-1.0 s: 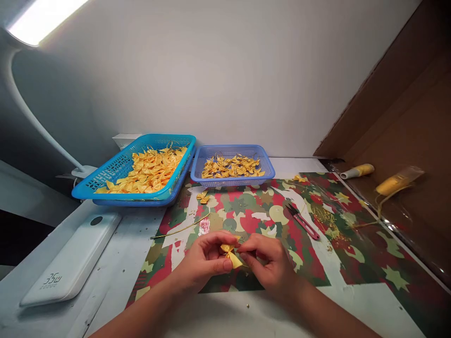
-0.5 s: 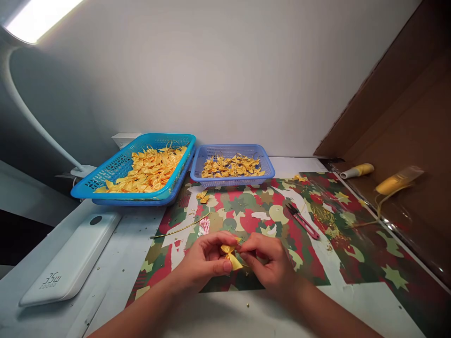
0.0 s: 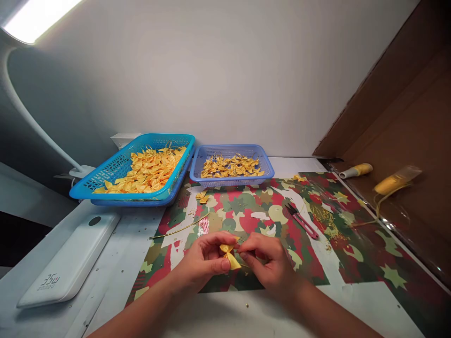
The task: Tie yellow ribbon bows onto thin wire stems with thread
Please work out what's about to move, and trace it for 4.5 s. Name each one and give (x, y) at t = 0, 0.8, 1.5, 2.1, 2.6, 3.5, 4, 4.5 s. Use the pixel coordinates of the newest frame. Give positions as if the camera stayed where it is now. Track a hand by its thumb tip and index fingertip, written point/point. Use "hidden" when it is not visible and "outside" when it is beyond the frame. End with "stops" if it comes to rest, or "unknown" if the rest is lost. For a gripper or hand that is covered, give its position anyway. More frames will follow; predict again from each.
yellow ribbon bow: (230, 254) (230, 255) (231, 254) (237, 248) (222, 232) (231, 240) (230, 234) (233, 245)
thin yellow thread: hidden hidden hidden (245, 266) (240, 262) (234, 312) hidden hidden
left hand: (232, 266)/(233, 245) (232, 265)/(234, 243) (235, 265)/(236, 246) (235, 255)/(234, 238) (224, 237)/(224, 224) (230, 237)/(230, 235) (233, 236)/(221, 228) (231, 234)/(234, 235)
right hand: (242, 253)/(239, 261) (244, 251)/(239, 260) (238, 252)/(236, 260) (239, 247)/(238, 258) (242, 239)/(241, 248) (276, 288)/(264, 299) unknown

